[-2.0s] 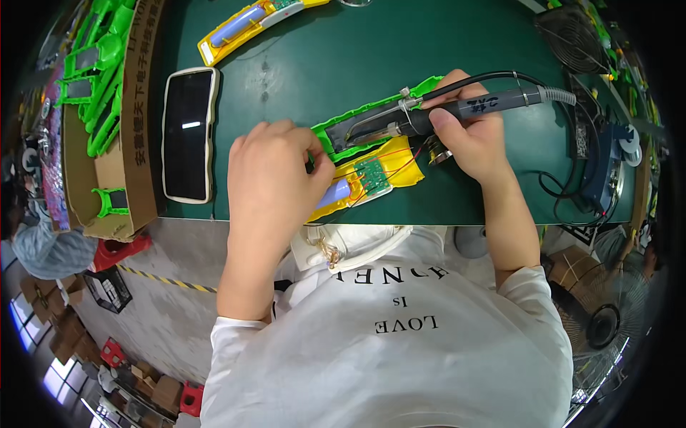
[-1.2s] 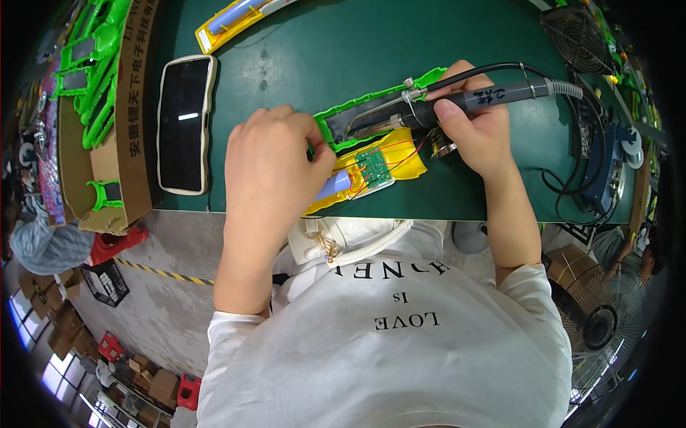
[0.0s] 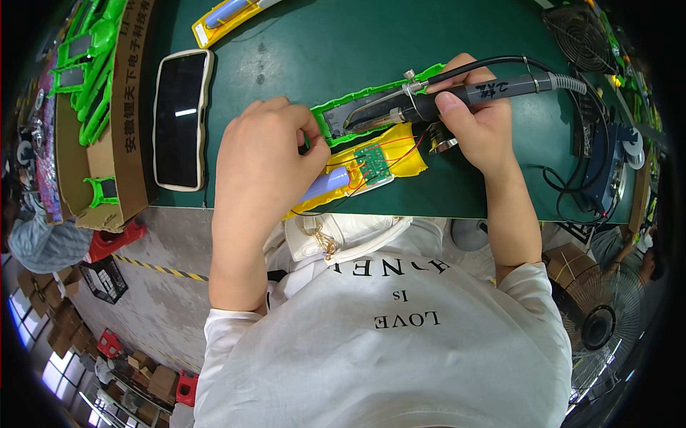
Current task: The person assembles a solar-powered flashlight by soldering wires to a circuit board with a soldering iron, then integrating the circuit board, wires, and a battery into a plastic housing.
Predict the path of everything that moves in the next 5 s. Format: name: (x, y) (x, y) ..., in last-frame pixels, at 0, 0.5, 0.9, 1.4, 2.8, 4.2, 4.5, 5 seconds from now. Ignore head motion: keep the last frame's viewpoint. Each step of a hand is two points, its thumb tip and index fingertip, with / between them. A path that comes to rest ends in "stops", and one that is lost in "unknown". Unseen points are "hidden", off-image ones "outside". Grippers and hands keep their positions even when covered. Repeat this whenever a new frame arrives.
soldering iron with solder feed tube: (452, 101) (449, 104) (455, 102) (519, 57) (477, 66) (511, 113) (496, 129) (491, 139)
green housing half with solar panel: (375, 106) (374, 107) (376, 107) (381, 109) (388, 107) (359, 115) stops
left hand: (312, 142)/(305, 140) (311, 144)/(306, 142) (309, 143)/(305, 142) (310, 143)/(305, 141) (384, 157)/(384, 141) (354, 147)/(356, 138) (355, 146)/(351, 139) (355, 142)/(348, 141)
right hand: (434, 101)/(434, 90) (429, 105)/(431, 92) (438, 99)/(441, 86) (541, 58)/(528, 50) (495, 62)/(480, 54) (521, 110)/(516, 93) (477, 138)/(486, 114) (457, 147)/(468, 122)

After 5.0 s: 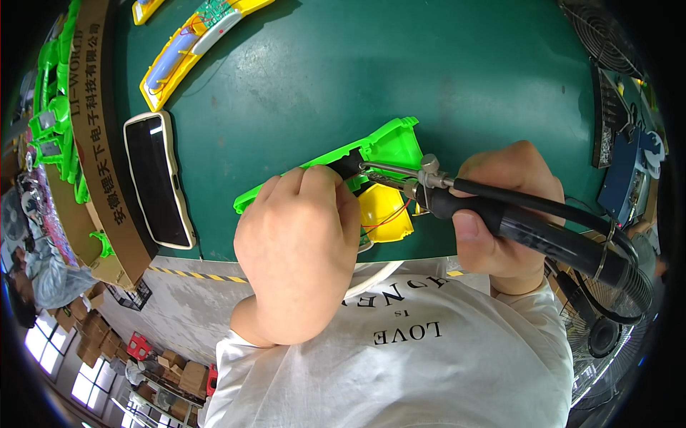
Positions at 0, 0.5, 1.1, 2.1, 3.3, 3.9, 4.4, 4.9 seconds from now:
soldering iron with solder feed tube: (488, 214) (486, 220) (598, 112) (595, 90) (523, 211) (498, 206) (490, 206) hidden
right hand: (441, 227)/(462, 185) (433, 234)/(462, 189) (620, 131)/(616, 109) (580, 102)/(601, 81) (504, 213)/(523, 177) (452, 200)/(477, 176) (442, 204)/(470, 176) unknown

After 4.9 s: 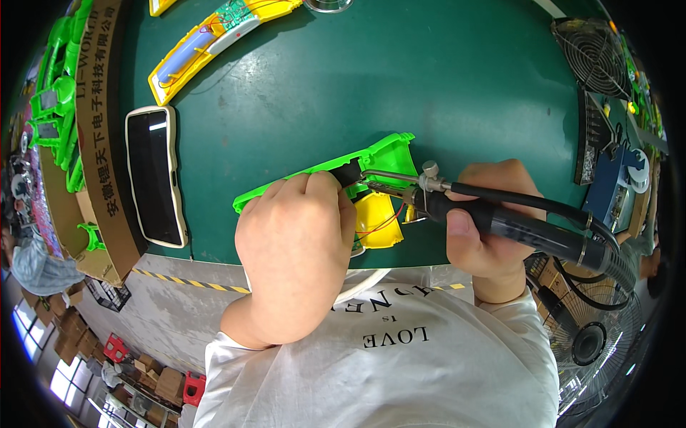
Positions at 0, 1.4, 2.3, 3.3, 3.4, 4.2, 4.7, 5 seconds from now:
soldering iron with solder feed tube: hidden (508, 210) (555, 123) (566, 157) (570, 177) (562, 210) (564, 205) (567, 204)
green housing half with solar panel: (334, 168) (335, 165) (339, 170) (333, 198) (325, 112) outside stops
yellow housing half with battery and circuit board: (369, 224) (369, 224) (369, 224) (385, 192) (396, 96) hidden hidden hidden
left hand: (331, 200)/(322, 211) (333, 196)/(323, 203) (301, 185)/(295, 138) (322, 234)/(296, 184) (315, 173)/(274, 112) unknown

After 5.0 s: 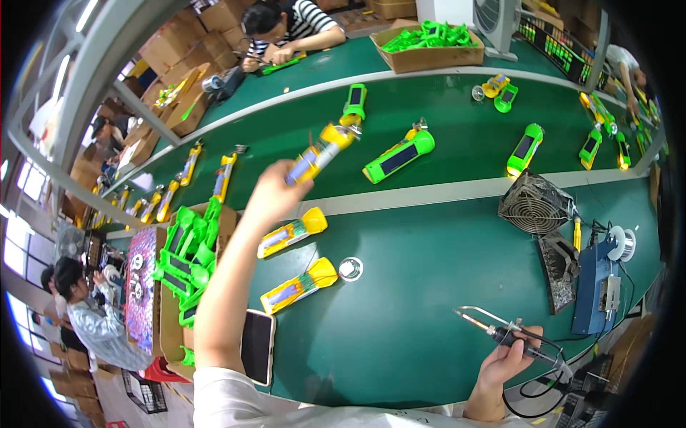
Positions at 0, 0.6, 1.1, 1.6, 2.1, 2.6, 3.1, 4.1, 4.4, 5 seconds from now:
soldering iron with solder feed tube: (512, 340) (508, 310) (487, 376) (466, 388) (445, 391) (444, 389) (443, 390) (442, 391) (442, 391) (458, 387)
yellow housing half with battery and circuit board: (318, 155) (375, 377) stops
left hand: (309, 184)/(296, 170) (361, 394)/(355, 370) (383, 383)/(379, 377) (373, 372)/(366, 371) (370, 368)/(363, 368) (371, 367)/(364, 368) (370, 366)/(363, 367) (372, 367)/(365, 368) (371, 366)/(365, 368) (369, 374)/(357, 360)
right hand: (522, 340)/(521, 333) (516, 305)/(511, 302) (497, 376)/(496, 365) (471, 389)/(473, 380) (439, 392)/(447, 381) (437, 390)/(445, 380) (437, 390)/(446, 380) (436, 393)/(444, 381) (436, 392)/(445, 381) (455, 389)/(465, 378)

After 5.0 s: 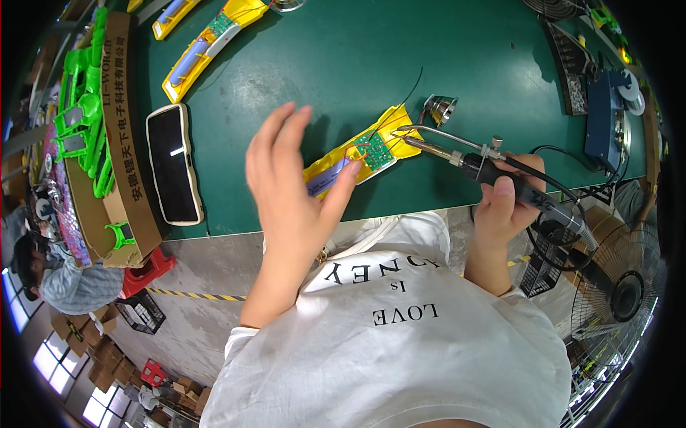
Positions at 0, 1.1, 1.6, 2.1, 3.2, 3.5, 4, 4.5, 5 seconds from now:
soldering iron with solder feed tube: (497, 177) (503, 171) (495, 166) (486, 166) (487, 163) (488, 161) (488, 159) (488, 160) (530, 140)
left hand: (346, 158)/(322, 131) (352, 226)/(325, 206) (360, 179)/(353, 173) (358, 175)/(354, 171) (358, 176)/(354, 172) (358, 176)/(354, 172) (359, 175)/(355, 171) (360, 174)/(356, 170) (367, 186)/(358, 172)
right hand: (496, 178)/(503, 162) (511, 173)/(510, 156) (491, 165)/(496, 149) (480, 167)/(486, 149) (481, 163)/(486, 148) (482, 160)/(486, 148) (482, 157)/(488, 148) (483, 157)/(489, 147) (547, 136)/(536, 121)

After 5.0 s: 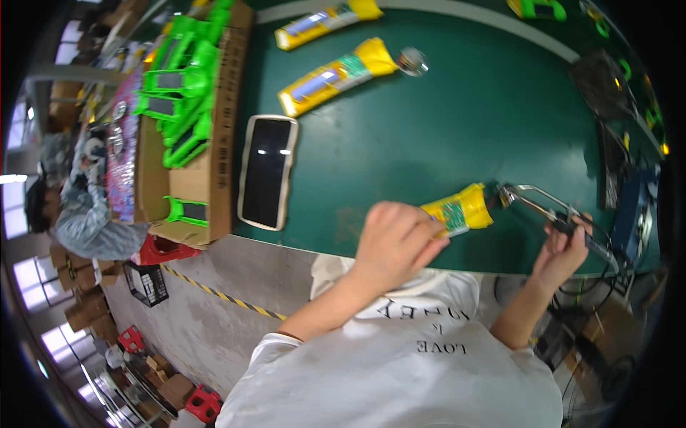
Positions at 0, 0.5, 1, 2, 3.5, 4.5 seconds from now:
soldering iron with solder feed tube: (566, 228) (567, 214) (561, 217) (566, 213) (556, 197) (507, 149)
yellow housing half with battery and circuit board: (444, 217) (427, 223) stops
green housing half with solar panel: (189, 143) (198, 135) (192, 143) (245, 140) (442, 177) (442, 177)
left hand: (438, 241)/(437, 227) (188, 153)/(177, 134) (186, 166)/(173, 149) (244, 164)/(239, 151) (393, 213)/(393, 208) (395, 193)/(395, 192)
right hand: (579, 227)/(573, 213) (580, 216)/(572, 207) (575, 216)/(568, 211) (579, 211)/(570, 207) (567, 190)/(563, 176) (511, 138)/(501, 137)

